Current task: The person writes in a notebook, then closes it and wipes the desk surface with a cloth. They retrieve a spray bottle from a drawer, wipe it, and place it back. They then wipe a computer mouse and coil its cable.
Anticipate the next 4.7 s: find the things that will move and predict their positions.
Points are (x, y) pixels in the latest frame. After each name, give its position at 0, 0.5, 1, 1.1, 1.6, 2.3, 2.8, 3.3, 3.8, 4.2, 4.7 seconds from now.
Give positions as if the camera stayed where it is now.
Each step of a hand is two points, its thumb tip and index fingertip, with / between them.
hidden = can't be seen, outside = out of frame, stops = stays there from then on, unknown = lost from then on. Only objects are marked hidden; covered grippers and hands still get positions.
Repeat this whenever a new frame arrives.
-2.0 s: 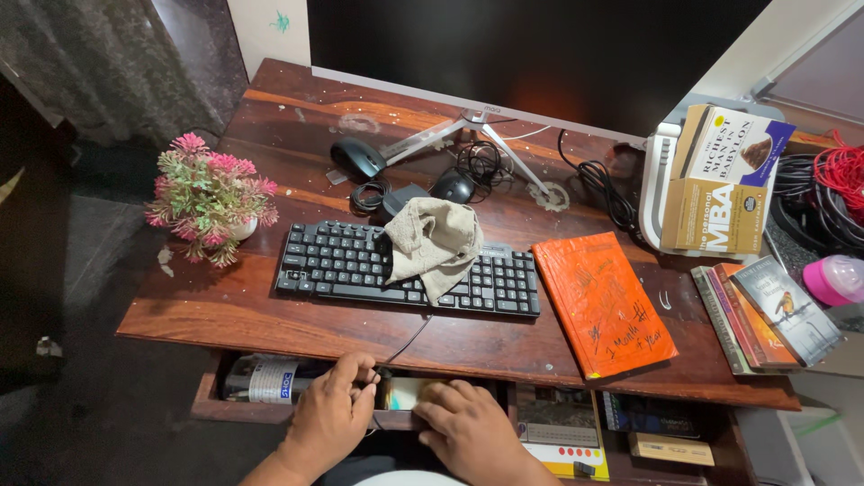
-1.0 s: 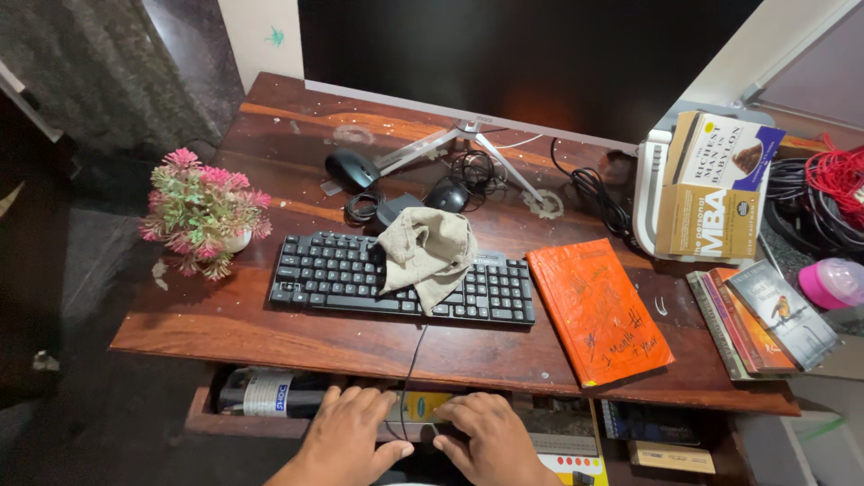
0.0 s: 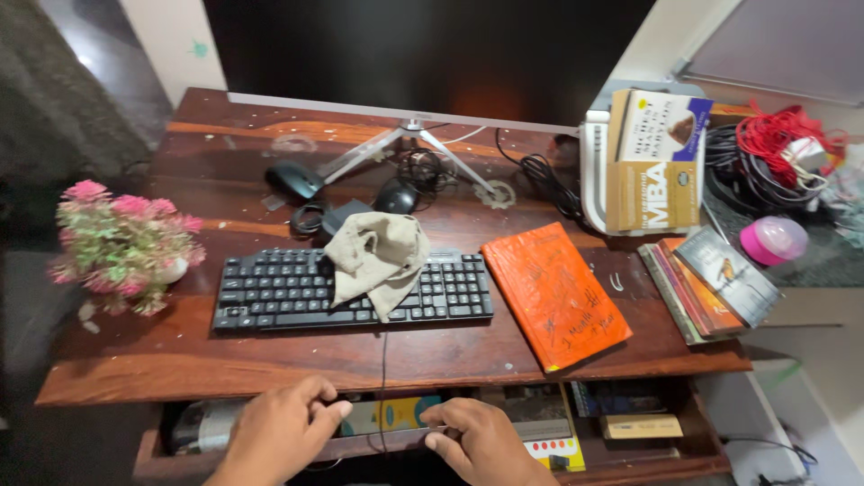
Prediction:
beige cleaning cloth: (378, 258) (378, 258) (378, 258) (378, 258) (390, 257) (466, 307) (464, 306) (458, 310) (455, 308) (467, 313) (494, 325)
black wired mouse with red scroll wheel: (344, 216) (344, 216) (344, 216) (344, 216) (344, 216) (348, 212) (348, 221) (374, 197) (379, 159) (500, 158) (452, 271)
left hand: (350, 408)/(335, 399) (371, 394)/(367, 385) (363, 366)/(355, 358) (359, 347)/(351, 335) (425, 288)/(434, 289) (360, 238)/(337, 188) (335, 208)/(356, 212) (383, 216)/(354, 184) (396, 177)/(366, 148) (505, 158)/(511, 123) (431, 248)/(468, 253)
right hand: (436, 438)/(432, 419) (541, 358)/(558, 319) (532, 341)/(558, 310) (527, 338)/(546, 312) (489, 342)/(510, 312) (521, 348)/(530, 326) (516, 348)/(527, 324) (504, 349)/(519, 322) (503, 347)/(515, 324) (502, 349)/(516, 327) (524, 340)/(535, 320)

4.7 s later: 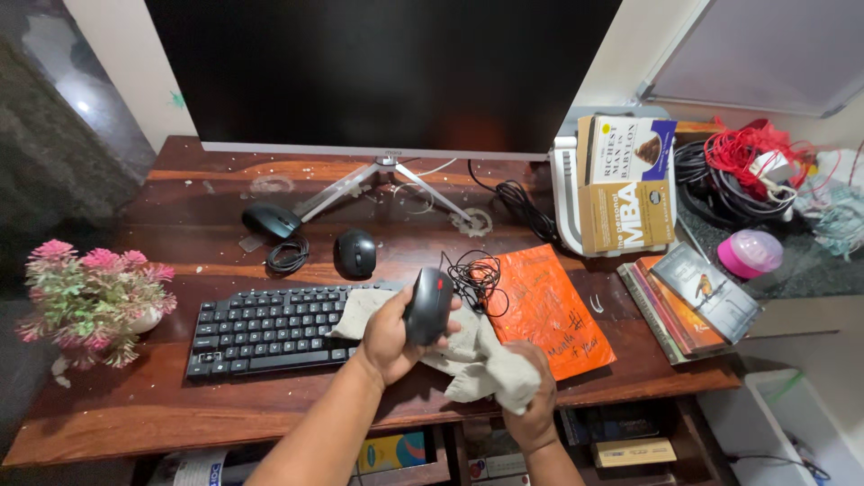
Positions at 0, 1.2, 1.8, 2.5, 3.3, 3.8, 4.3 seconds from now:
beige cleaning cloth: (475, 358) (425, 352) (410, 358) (411, 359) (434, 373) (426, 365) (424, 362)
black wired mouse with red scroll wheel: (428, 306) (407, 328) (378, 326) (394, 342) (410, 358) (418, 361) (417, 345)
left hand: (409, 284)/(446, 288) (401, 333)/(422, 309) (370, 329)/(399, 302) (404, 340)/(435, 319) (422, 348)/(426, 329) stops
right hand: (506, 372)/(515, 351) (423, 377)/(417, 354) (403, 396)/(407, 353) (424, 393)/(416, 350) (453, 377)/(452, 361) (448, 374)/(440, 354) (439, 391)/(440, 353)

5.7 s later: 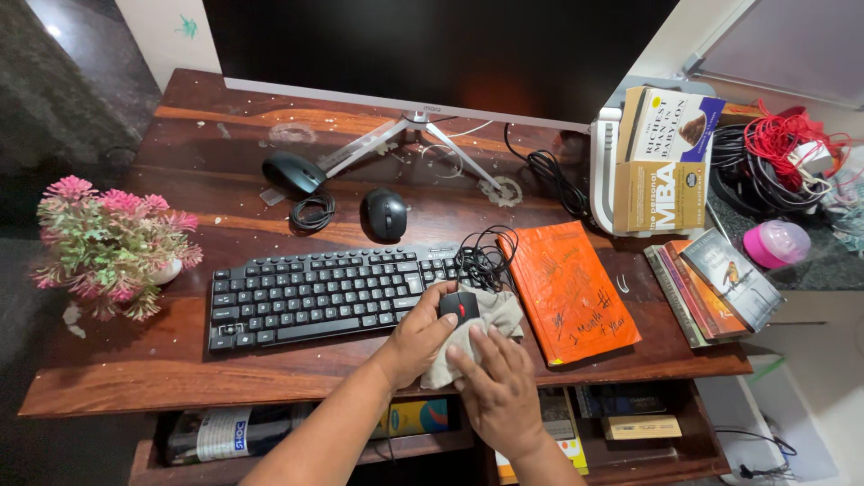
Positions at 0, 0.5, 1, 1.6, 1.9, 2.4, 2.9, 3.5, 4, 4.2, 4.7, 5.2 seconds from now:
beige cleaning cloth: (482, 331) (500, 324) (547, 296) (587, 277) (597, 279) stops
black wired mouse with red scroll wheel: (456, 313) (456, 342) (449, 349) (427, 347) (409, 329) (403, 308) (401, 283) (368, 282) stops
left hand: (454, 318)/(463, 290) (448, 317)/(464, 296) (457, 333)/(465, 305) (440, 340)/(424, 308) (422, 330)/(410, 291) (416, 315)/(397, 269) (410, 268)/(397, 231) (455, 289)/(453, 257) (473, 299)/(467, 282) (468, 296)/(465, 272) (455, 293)/(460, 285) (479, 315)/(473, 309)
right hand: (463, 379)/(452, 350) (479, 371)/(478, 355) (620, 274)/(622, 259) (557, 265)/(572, 242) (493, 279)/(517, 252) (579, 292)/(634, 257) (537, 304)/(573, 266) (497, 275)/(506, 264) (496, 281)/(495, 276) (485, 299)/(481, 285) (468, 301)/(484, 269) (487, 276)/(488, 268)

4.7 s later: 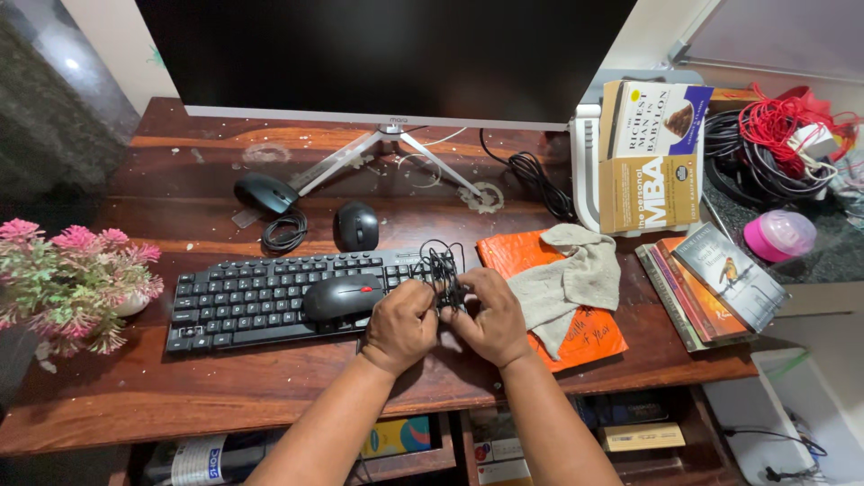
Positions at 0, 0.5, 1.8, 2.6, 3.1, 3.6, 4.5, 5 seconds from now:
left hand: (430, 304)/(434, 296) (454, 326)/(447, 321) (453, 318)/(448, 310) (444, 295)/(415, 278) (418, 281)/(411, 265) (422, 284)/(429, 274) (442, 303)/(424, 259) (439, 300)/(429, 263)
right hand: (443, 312)/(459, 278) (465, 284)/(467, 276) (455, 307)/(467, 268) (445, 325)/(454, 316) (494, 311)/(500, 308) (466, 301)/(469, 290) (464, 305)/(466, 305) (547, 273)/(548, 265)

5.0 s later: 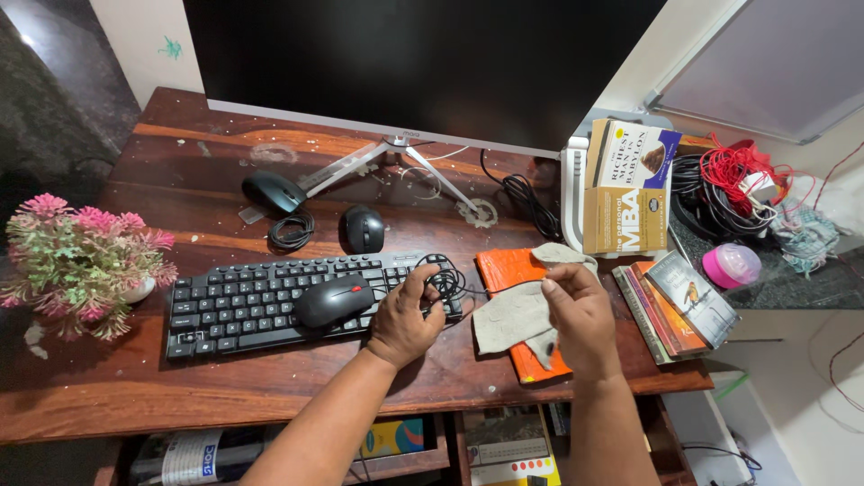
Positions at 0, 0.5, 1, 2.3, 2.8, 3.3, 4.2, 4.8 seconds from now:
black wired mouse with red scroll wheel: (333, 301) (333, 301) (333, 301) (333, 301) (333, 301) (333, 301) (352, 313) (339, 345)
left hand: (440, 305)/(434, 269) (438, 312)/(435, 268) (434, 315)/(438, 272) (448, 307)/(438, 295) (336, 307)/(351, 311) (448, 389)/(462, 395) (394, 346)/(396, 322) (409, 350)/(404, 343)
right hand: (545, 283)/(545, 277) (524, 301)/(528, 299) (517, 310)/(520, 305) (480, 309)/(479, 298) (526, 267)/(520, 269) (510, 354)/(504, 312) (688, 264)/(686, 249) (441, 353)/(441, 312)

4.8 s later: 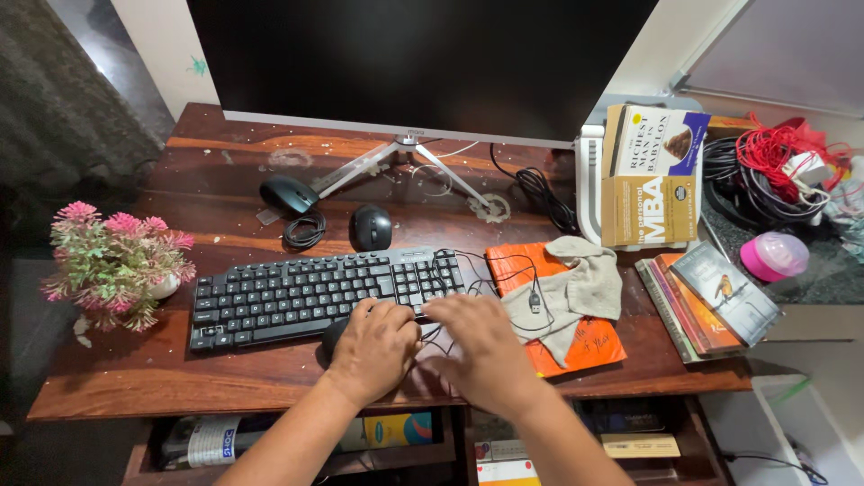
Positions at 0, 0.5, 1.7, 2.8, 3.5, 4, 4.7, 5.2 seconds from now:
black wired mouse with red scroll wheel: (346, 337) (322, 323) (389, 360) (376, 367) (390, 378) (382, 352) (383, 343) (383, 336)
left hand: (416, 343)/(410, 336) (382, 304)/(375, 304) (360, 277)/(393, 260) (417, 297)/(443, 279) (370, 293)/(446, 260) (383, 281)/(417, 232) (422, 315)/(464, 330) (303, 231)/(397, 205)
right hand: (443, 346)/(440, 306) (626, 231)/(633, 220) (431, 308)/(429, 301) (455, 312)/(455, 308) (435, 322)/(431, 318) (425, 354)/(420, 342) (452, 308)/(456, 291) (448, 340)/(440, 325)

